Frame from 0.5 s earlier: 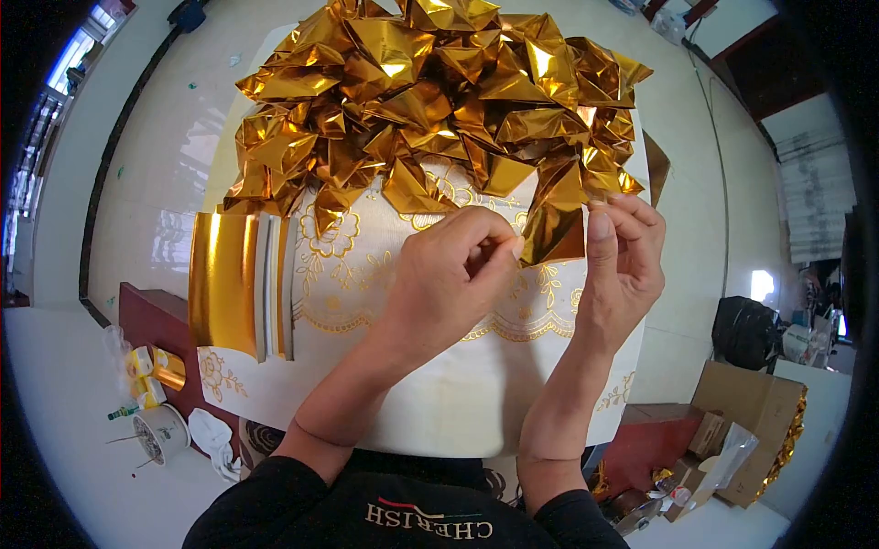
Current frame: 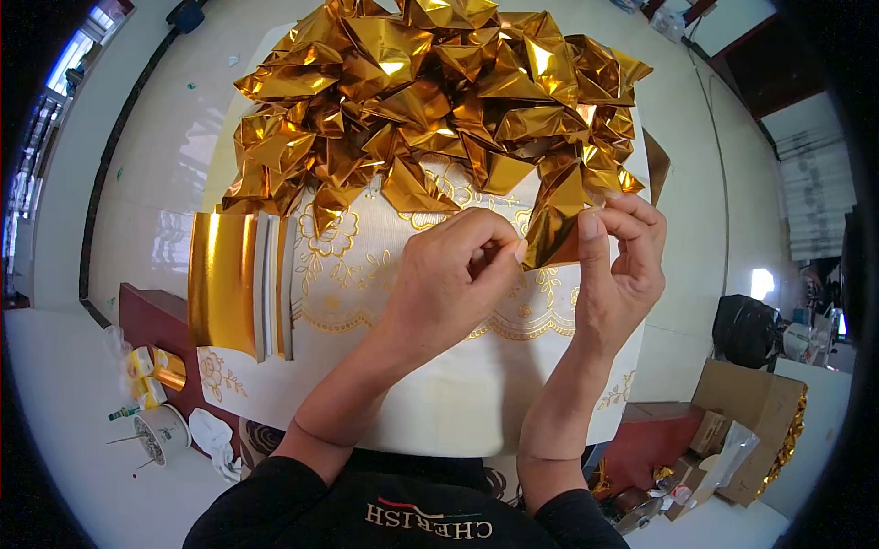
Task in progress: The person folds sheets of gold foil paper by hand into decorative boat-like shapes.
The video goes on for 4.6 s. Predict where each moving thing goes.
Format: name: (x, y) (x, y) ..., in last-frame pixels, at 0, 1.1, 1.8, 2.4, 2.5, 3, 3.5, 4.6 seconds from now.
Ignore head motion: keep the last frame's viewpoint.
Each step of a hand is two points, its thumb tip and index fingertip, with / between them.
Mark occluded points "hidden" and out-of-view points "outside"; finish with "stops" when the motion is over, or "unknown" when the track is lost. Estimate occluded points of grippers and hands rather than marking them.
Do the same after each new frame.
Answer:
folded gold foil paper boat: (556, 224) (517, 170) (543, 180) (522, 188) (526, 190) (523, 193) (460, 324) (340, 390)
left hand: (513, 246)/(507, 253) (460, 203)/(466, 204) (487, 212)/(489, 191) (494, 213)/(454, 131) (504, 222)/(463, 134) (497, 225)/(457, 135) (423, 355)/(396, 236) (307, 339)/(355, 307)
right hand: (575, 217)/(587, 214) (601, 216)/(630, 180) (616, 218)/(607, 172) (585, 218)/(603, 159) (591, 221)/(607, 161) (567, 230)/(604, 165) (492, 385)/(564, 268) (329, 451)/(371, 387)

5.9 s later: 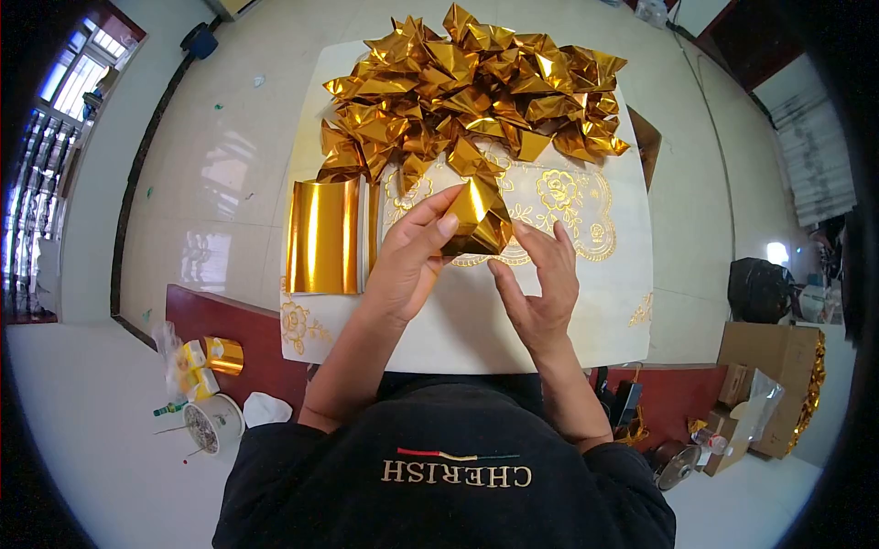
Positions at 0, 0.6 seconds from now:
left hand: (449, 218)/(462, 189) (479, 250)/(481, 201)
right hand: (491, 264)/(511, 229) (508, 254)/(535, 207)

